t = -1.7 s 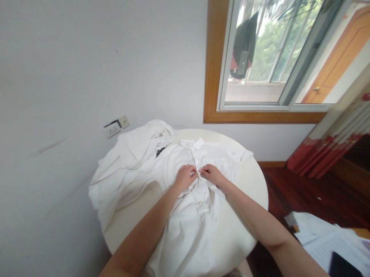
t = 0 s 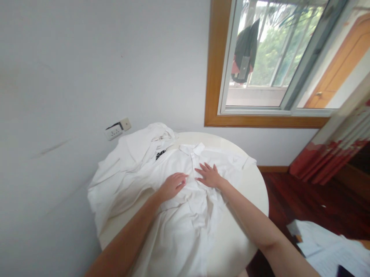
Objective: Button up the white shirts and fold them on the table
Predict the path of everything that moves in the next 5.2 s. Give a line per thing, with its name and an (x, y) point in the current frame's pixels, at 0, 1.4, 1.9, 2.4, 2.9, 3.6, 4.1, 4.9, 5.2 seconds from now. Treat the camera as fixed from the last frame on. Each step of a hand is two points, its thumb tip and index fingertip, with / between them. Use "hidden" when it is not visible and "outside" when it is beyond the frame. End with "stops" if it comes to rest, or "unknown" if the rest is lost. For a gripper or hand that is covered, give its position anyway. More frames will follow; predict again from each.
white collared button-up shirt: (195, 196) (201, 192) (201, 192) (200, 191) (197, 191) (199, 192) (201, 190) (198, 194) (196, 194)
left hand: (185, 183)/(187, 184) (199, 169)/(196, 161) (200, 172)/(197, 163) (199, 170)/(196, 161) (179, 161)/(173, 154) (191, 161)/(186, 155) (191, 161)/(185, 155) (185, 161)/(185, 155) (187, 176)/(184, 167)
right hand: (196, 179)/(196, 168) (218, 155)/(219, 151) (219, 153)/(220, 149) (205, 159)/(207, 153) (202, 163)/(205, 156) (204, 164)/(208, 158) (204, 154)/(207, 150) (200, 168)/(203, 161) (197, 170)/(202, 161)

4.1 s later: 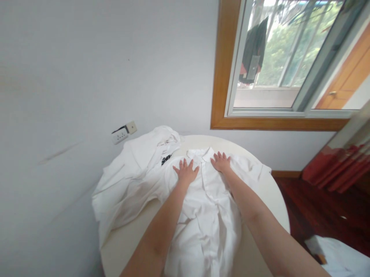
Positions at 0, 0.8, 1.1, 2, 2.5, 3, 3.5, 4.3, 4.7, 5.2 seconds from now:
white collared button-up shirt: (209, 199) (206, 203) (204, 204) (202, 201) (200, 194) (200, 192) (203, 191) stops
left hand: (198, 167)/(192, 160) (192, 167)/(192, 160) (195, 184)/(191, 173) (192, 175)/(189, 167) (192, 183)/(191, 174) (189, 179)/(190, 171) (212, 195)/(209, 191) (207, 193)/(204, 198) (207, 196)/(206, 199) (209, 196)/(206, 199)
right hand: (211, 159)/(215, 154) (208, 175)/(211, 167) (205, 177)/(210, 167) (217, 183)/(217, 174) (215, 173)/(215, 166) (215, 181)/(214, 172) (219, 181)/(223, 189) (214, 185)/(216, 188) (209, 192)/(207, 192) (210, 194)/(209, 194)

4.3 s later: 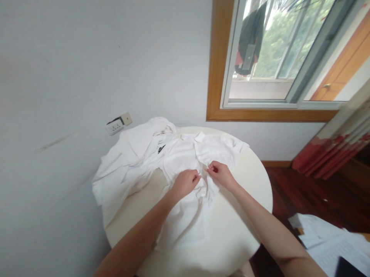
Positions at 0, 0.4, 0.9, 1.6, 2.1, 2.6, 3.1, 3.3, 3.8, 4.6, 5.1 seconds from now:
right hand: (207, 170)/(209, 172) (203, 177)/(201, 177) (203, 178)/(202, 178) (203, 179)/(202, 179) (203, 180)/(201, 180) (201, 180)/(201, 180) (202, 180)/(201, 179) (201, 180)/(200, 179) (199, 181)/(200, 178) (200, 174)/(203, 181) (200, 173)/(203, 180)

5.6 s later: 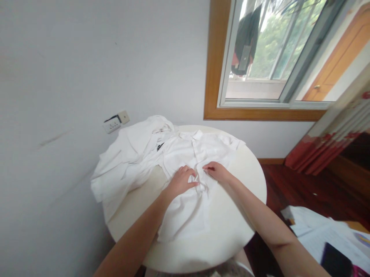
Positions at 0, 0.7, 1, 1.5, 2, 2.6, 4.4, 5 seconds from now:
left hand: (197, 183)/(196, 177) (188, 160)/(189, 162) (195, 173)/(197, 168) (190, 168)/(191, 168) (188, 174)/(191, 174) (177, 171)/(174, 173) (164, 173)/(162, 174) (156, 163)/(152, 166)

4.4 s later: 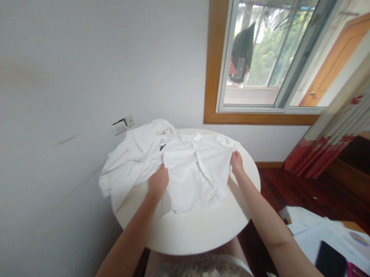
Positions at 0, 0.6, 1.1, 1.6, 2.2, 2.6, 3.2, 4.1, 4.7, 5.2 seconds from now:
white collared button-up shirt: (197, 166) (198, 169) (199, 178) (199, 180) (197, 173) stops
left hand: (166, 170)/(164, 171) (159, 160)/(155, 163) (177, 172)/(177, 167) (188, 174)/(186, 165) (188, 160)/(187, 155) (190, 170)/(190, 164) (188, 168)/(191, 164) (199, 187)/(192, 190) (200, 193)/(194, 191) (199, 192)/(197, 192)
right hand: (232, 150)/(229, 152) (243, 149)/(244, 150) (231, 167)/(228, 161) (219, 175)/(219, 169) (207, 160)/(209, 154) (206, 168)/(203, 163) (201, 169)/(201, 162) (205, 167)/(202, 166) (207, 182)/(205, 185) (203, 190)/(206, 189)

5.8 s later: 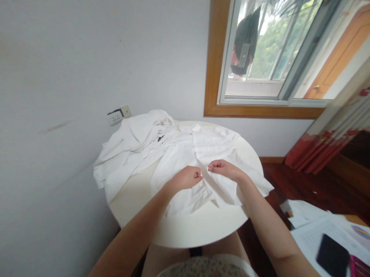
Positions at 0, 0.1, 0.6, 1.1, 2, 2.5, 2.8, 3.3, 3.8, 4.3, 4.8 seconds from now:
left hand: (202, 178)/(198, 181) (204, 177)/(200, 181) (203, 176)/(201, 179) (202, 177)/(200, 180) (203, 174)/(202, 180) (202, 175)/(201, 181) (201, 177)/(201, 180) (203, 171)/(198, 179) (201, 172)/(199, 178) (201, 171)/(200, 176) (200, 169)/(198, 175)
right hand: (209, 169)/(210, 173) (209, 168)/(210, 172) (206, 170)/(205, 174) (206, 174)/(204, 175) (206, 179)/(203, 174) (206, 173)/(202, 175) (203, 176)/(203, 175) (199, 177)/(204, 178) (199, 178)/(205, 178) (201, 169)/(206, 178) (201, 168)/(205, 175)

